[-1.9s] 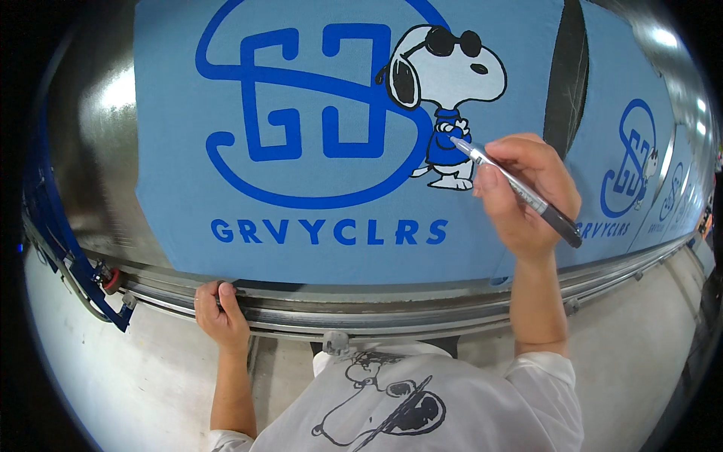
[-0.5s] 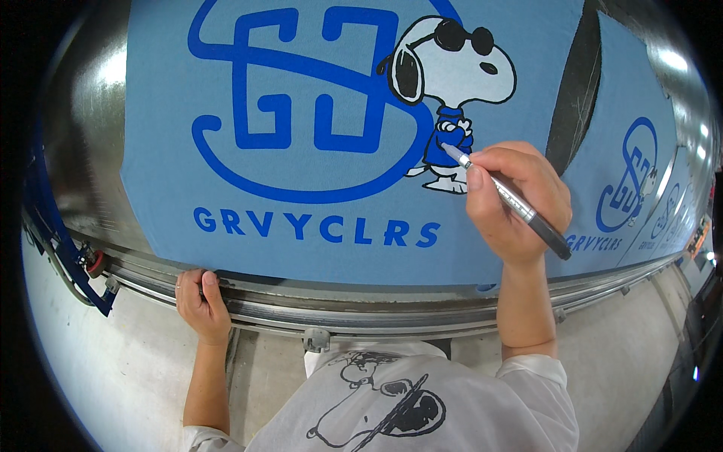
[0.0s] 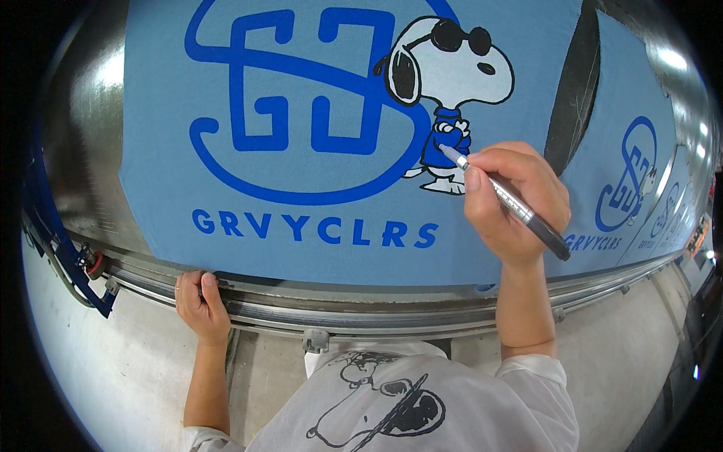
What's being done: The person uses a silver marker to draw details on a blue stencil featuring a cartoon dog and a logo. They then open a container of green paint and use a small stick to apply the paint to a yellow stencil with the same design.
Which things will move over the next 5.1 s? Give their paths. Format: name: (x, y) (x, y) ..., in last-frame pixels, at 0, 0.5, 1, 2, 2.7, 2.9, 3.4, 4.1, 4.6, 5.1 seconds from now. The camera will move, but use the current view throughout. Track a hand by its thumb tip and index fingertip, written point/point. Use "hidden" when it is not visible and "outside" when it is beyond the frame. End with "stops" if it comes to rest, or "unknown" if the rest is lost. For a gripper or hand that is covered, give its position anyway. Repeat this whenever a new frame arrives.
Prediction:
right hand: (467, 169)/(478, 159) (461, 174)/(470, 161) (460, 171)/(469, 160) (461, 174)/(468, 164) (460, 176)/(466, 169) (460, 176)/(466, 169) (461, 178)/(468, 169) (458, 175)/(467, 166) (459, 171)/(468, 161) (465, 168)/(475, 158)

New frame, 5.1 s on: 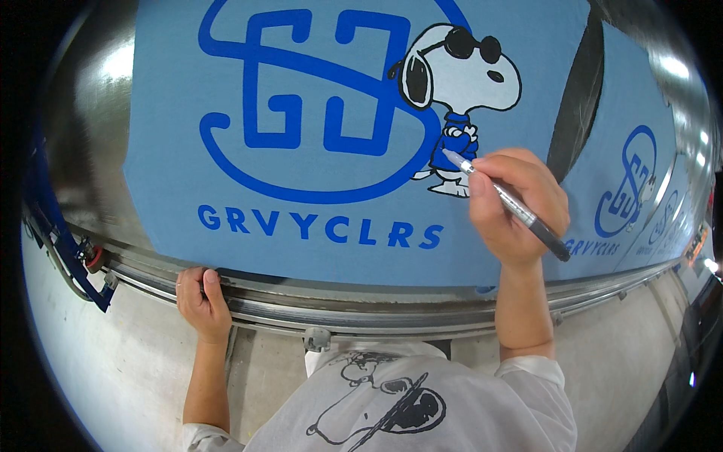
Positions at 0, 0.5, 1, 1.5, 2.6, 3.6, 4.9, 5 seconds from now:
silver and black marker: (509, 202) (549, 176) (561, 187) (515, 198) (516, 195) (512, 196) (516, 194) (511, 197)
right hand: (472, 173)/(482, 163) (549, 167)/(535, 152) (536, 166)/(543, 149) (483, 162)/(500, 153) (481, 157)/(499, 148) (482, 158)/(496, 148) (480, 157)/(498, 148) (472, 162)/(493, 152)

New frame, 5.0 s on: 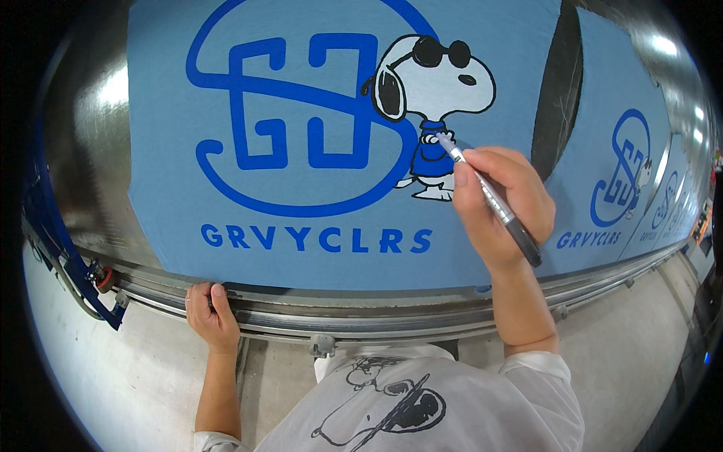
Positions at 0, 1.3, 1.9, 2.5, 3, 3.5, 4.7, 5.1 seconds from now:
silver and black marker: (493, 197) (497, 200) (595, 213) (495, 218) stops
right hand: (452, 166)/(470, 154) (462, 169)/(478, 158) (592, 197)/(585, 173) (465, 191)/(479, 177) (461, 184)/(476, 171) (460, 186)/(476, 172) (466, 187)/(476, 174) (466, 187)/(475, 175)

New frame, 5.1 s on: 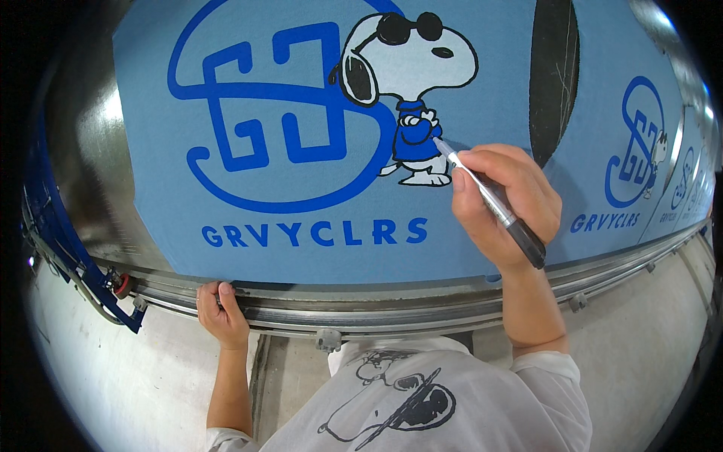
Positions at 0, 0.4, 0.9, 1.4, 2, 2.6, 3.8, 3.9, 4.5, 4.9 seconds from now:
silver and black marker: (491, 200) (491, 201) (492, 202) (490, 203) (528, 192) (542, 341) (549, 384) (555, 381) (621, 360) (655, 329)
clear marker cap: hidden hidden hidden hidden hidden (393, 338) (536, 385) (545, 382) hidden hidden
left hand: (222, 284)/(225, 289) (221, 285)/(225, 289) (221, 285)/(225, 291) (220, 285)/(225, 289) (218, 282)/(222, 281) (389, 347)/(386, 329) (535, 392)/(540, 378) (543, 390)/(547, 376) (624, 357)/(613, 362) (657, 326)/(654, 322)

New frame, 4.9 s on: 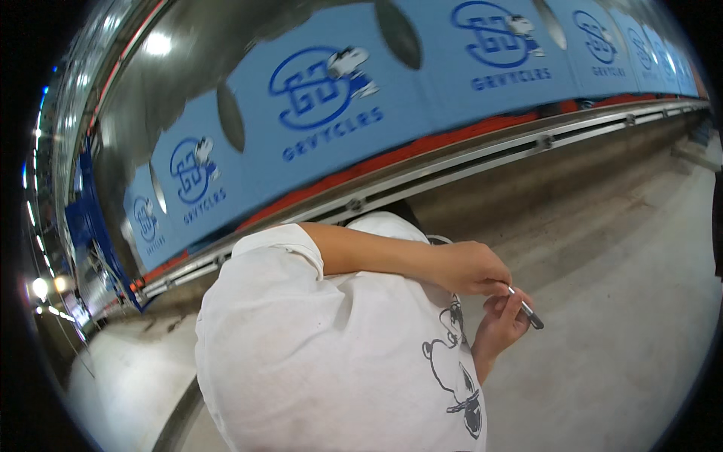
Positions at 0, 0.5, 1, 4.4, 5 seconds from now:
silver and black marker: (522, 304) (639, 240) (675, 195) hidden hidden
left hand: (499, 296)/(500, 290) (633, 236)/(625, 235) (674, 175)/(667, 169) unknown
right hand: (517, 296)/(509, 292) (641, 238)/(637, 236) (677, 197)/(674, 193) unknown

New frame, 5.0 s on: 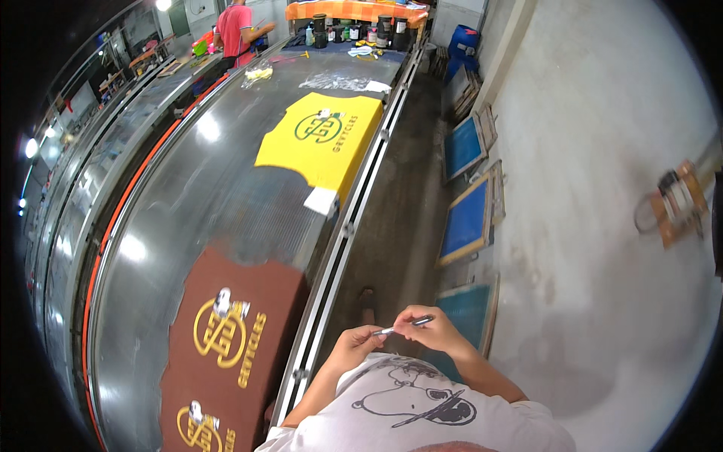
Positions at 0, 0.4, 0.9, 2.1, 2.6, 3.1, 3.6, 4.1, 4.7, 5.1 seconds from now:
silver and black marker: (404, 325) (458, 171) (438, 96) hidden hidden hidden hidden hidden hidden hidden
clear marker cap: (382, 332) (449, 169) (434, 95) hidden hidden hidden hidden hidden hidden hidden
left hand: (386, 338)/(389, 330) (450, 173)/(450, 175) (430, 96)/(429, 98) (350, 52)/(345, 58) (388, 50)/(384, 58) (422, 63)/(422, 67) (432, 65)/(431, 69) (429, 49)/(428, 54) (426, 34)/(425, 36) (428, 34)/(426, 36)
right hand: (400, 322)/(399, 324) (468, 168)/(463, 171) (444, 92)/(442, 97) (436, 50)/(436, 53) (406, 36)/(404, 39) (392, 43)/(391, 44) (395, 50)/(395, 50) (411, 36)/(410, 38) (434, 37)/(434, 39) (434, 36)/(434, 38)

